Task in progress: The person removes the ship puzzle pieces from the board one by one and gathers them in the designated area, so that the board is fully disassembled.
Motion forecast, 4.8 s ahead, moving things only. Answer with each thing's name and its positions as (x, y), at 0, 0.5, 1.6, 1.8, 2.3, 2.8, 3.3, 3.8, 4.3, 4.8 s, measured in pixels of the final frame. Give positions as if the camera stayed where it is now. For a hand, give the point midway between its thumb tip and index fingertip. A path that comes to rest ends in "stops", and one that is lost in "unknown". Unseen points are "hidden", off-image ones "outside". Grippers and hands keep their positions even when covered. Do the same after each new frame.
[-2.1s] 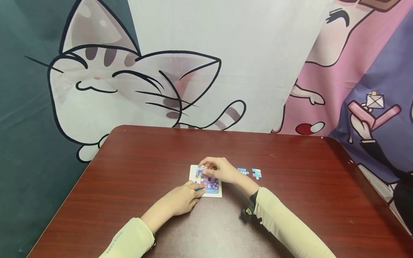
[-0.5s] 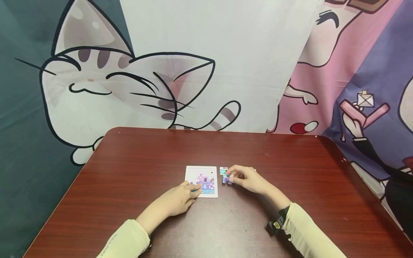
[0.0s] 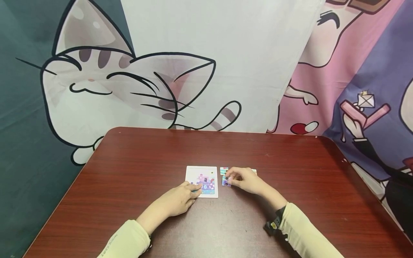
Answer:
right hand: (227, 181) (225, 182) (229, 174) (230, 175) (219, 175) (210, 175) (202, 175) (198, 178) (200, 181) (201, 182)

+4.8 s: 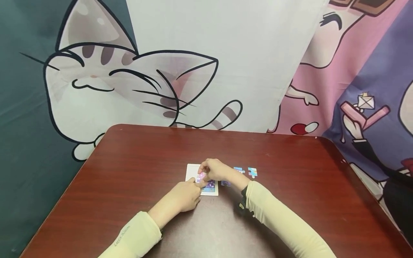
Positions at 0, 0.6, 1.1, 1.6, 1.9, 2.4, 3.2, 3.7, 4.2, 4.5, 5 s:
pink and purple jigsaw piece: (201, 178) (203, 176) (204, 176) (203, 177) (203, 177) (203, 176) (207, 174) (214, 175) (224, 174) (231, 177) (238, 179)
right hand: (202, 179) (201, 178) (200, 177) (201, 177) (201, 177) (201, 177) (205, 172) (213, 173) (223, 174) (229, 176) (237, 177)

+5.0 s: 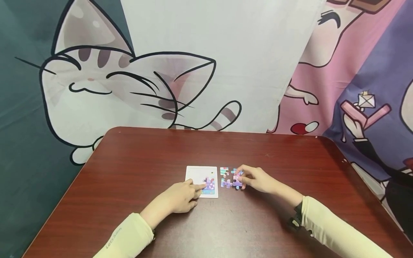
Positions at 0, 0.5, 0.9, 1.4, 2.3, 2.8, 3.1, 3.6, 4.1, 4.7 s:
right hand: (236, 179) (239, 180) (239, 181) (238, 181) (238, 181) (237, 181) (237, 181) (232, 180) (221, 181) (212, 180)

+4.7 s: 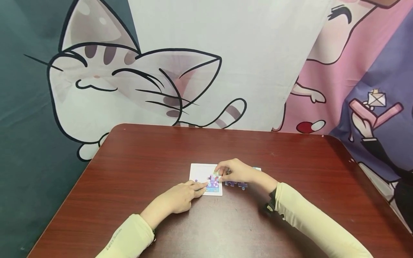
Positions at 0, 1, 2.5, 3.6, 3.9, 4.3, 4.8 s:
left hand: (197, 196) (199, 196) (203, 204) unknown

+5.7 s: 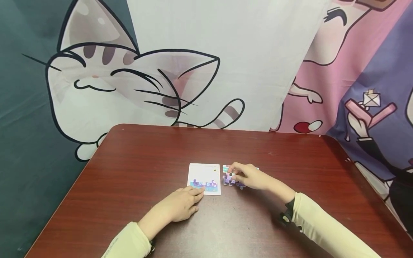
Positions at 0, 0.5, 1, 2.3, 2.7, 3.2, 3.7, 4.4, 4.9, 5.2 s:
purple and white jigsaw piece: (230, 178) (239, 178) (250, 179) (258, 182) stops
right hand: (231, 177) (239, 178) (249, 179) (259, 181) (259, 181) (259, 182) (259, 179) (234, 172) (220, 168) (211, 171)

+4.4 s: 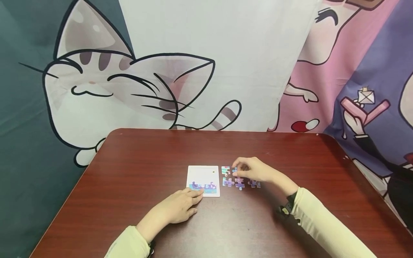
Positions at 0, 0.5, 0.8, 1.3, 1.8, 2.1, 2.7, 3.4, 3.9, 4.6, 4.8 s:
blue jigsaw corner piece: (194, 186) (194, 186) (194, 186) (194, 186) (194, 186) (194, 186) (194, 186) (193, 185) (197, 185) (208, 185) (211, 185)
right hand: (233, 173) (219, 170) (210, 173) (200, 178) (194, 183) (193, 184) (193, 186) (192, 185) (195, 182) (207, 182) (211, 183)

